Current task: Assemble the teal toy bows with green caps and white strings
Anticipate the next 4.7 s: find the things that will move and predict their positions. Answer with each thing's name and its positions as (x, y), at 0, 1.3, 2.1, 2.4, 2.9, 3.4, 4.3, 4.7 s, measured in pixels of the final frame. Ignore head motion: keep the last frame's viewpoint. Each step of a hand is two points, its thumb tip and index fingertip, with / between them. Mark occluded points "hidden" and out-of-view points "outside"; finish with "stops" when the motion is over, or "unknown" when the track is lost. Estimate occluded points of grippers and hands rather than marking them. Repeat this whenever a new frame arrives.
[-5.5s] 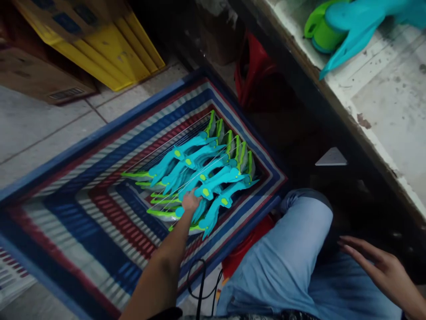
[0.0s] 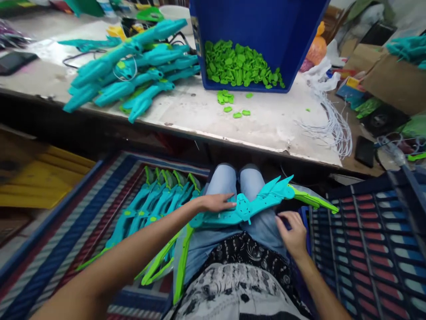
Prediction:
teal toy bow: (245, 204) (245, 183) (243, 181) (245, 183) stops
teal toy bow: (244, 211) (248, 220) stops
green plastic cap: (246, 113) (254, 124) (259, 138) (246, 181) (244, 186) hidden hidden hidden
green plastic cap: (238, 116) (238, 116) (238, 116) (238, 116) (238, 116) (238, 116) (251, 130) (257, 136)
left hand: (238, 206)/(236, 195) (245, 185)/(244, 169) (245, 177)/(242, 180) (249, 174)/(247, 180) (248, 184)/(242, 181) (244, 188)/(244, 181) (246, 181)/(244, 169) (248, 180)/(247, 173)
right hand: (274, 215)/(274, 212) (257, 120)/(254, 123) (259, 146)/(256, 143) (247, 190)/(244, 187) (244, 188)/(248, 174) (243, 191)/(247, 176) (252, 123)/(252, 131) (262, 133)/(258, 133)

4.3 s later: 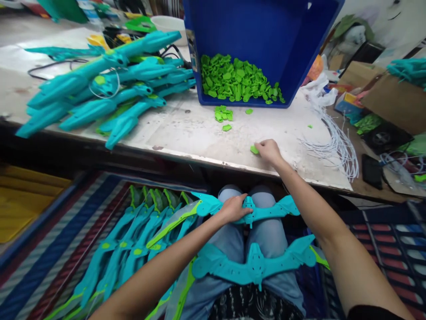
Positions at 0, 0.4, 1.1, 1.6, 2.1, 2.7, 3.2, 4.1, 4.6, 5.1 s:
teal toy bow: (256, 265) (256, 265) (256, 265) (256, 265) (256, 265) (255, 263) (255, 258) (255, 248) (261, 258) (246, 250)
green plastic cap: (254, 150) (262, 159) (252, 211) stops
green plastic cap: (227, 128) (227, 128) (227, 128) (227, 128) (227, 128) (256, 153) (263, 159) (255, 249) hidden hidden
left hand: (251, 210)/(247, 193) (253, 208)/(250, 197) (255, 200)/(254, 202) (258, 206)/(252, 207) (250, 207)/(249, 202) (245, 304)/(251, 243) unknown
right hand: (255, 144)/(256, 152) (267, 155)/(263, 155) (253, 218)/(249, 215) (249, 213)/(250, 196) (240, 162)/(238, 161) (256, 148)/(254, 146) (262, 161)/(261, 158) (255, 257)/(256, 242) (259, 260)/(256, 245) (238, 140)/(234, 134)

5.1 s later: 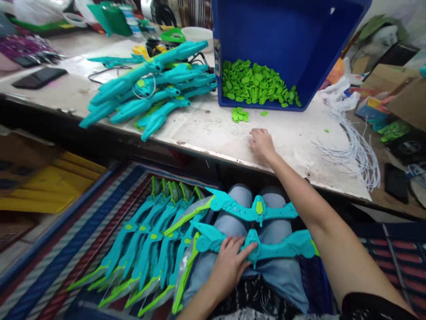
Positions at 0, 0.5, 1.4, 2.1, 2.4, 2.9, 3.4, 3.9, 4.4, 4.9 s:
teal toy bow: (252, 247) (255, 247) (259, 244) (258, 244) (258, 243) (258, 247) (263, 251) (262, 263) (253, 259) (249, 252)
green plastic cap: hidden (259, 134) (278, 159) (257, 245) (257, 245) (258, 247) (261, 257) (265, 269) (257, 260) (250, 252)
left hand: (247, 262)/(257, 245) (249, 265)/(261, 231) (258, 243)/(256, 244) (263, 243)/(254, 243) (263, 245)/(253, 243) (232, 246)/(228, 237) (186, 282)/(190, 267) (179, 301)/(185, 286) (184, 249)/(179, 249) (259, 220)/(260, 203)
right hand: (252, 140)/(248, 135) (261, 134)/(260, 136) (275, 162)/(276, 162) (259, 253)/(257, 247) (255, 253)/(260, 227) (253, 250)/(252, 231) (196, 259)/(203, 250) (193, 285)/(199, 260) (240, 247)/(241, 232) (359, 174)/(362, 176)

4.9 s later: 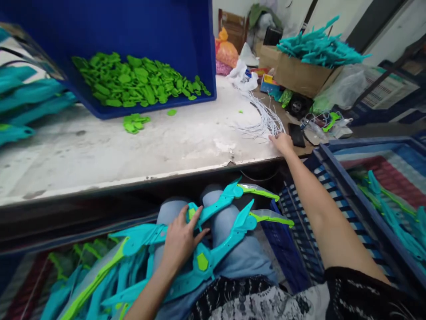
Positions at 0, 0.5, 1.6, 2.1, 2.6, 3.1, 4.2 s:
white string: hidden (281, 160) (284, 190) (285, 198) (252, 253) (237, 279) (237, 279)
white string: hidden hidden hidden hidden hidden (276, 137) (277, 177)
left hand: (205, 224)/(201, 206) (202, 224)/(197, 207) (284, 231)/(288, 231) (281, 235)/(280, 241) unknown
right hand: (271, 139)/(275, 140) (276, 165)/(280, 164) (295, 228)/(291, 227) (290, 229)/(294, 215) (292, 234)/(295, 219) (270, 145)/(273, 143) (279, 198)/(277, 200)

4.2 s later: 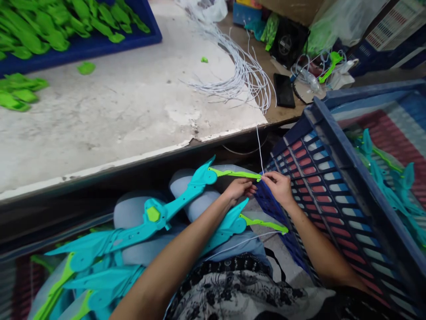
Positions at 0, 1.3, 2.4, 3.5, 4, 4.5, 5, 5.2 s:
teal toy bow: (154, 215) (162, 210) (163, 196) (120, 224) (99, 243) (99, 254) (133, 231) (130, 231)
white string: (260, 151) (139, 270) (36, 297) outside outside outside outside outside
left hand: (252, 184)/(256, 183) outside/(27, 313) outside outside outside outside outside unknown
right hand: (263, 175)/(261, 178) (180, 211)/(167, 202) (136, 221)/(128, 214) (53, 258)/(43, 247) outside outside outside outside

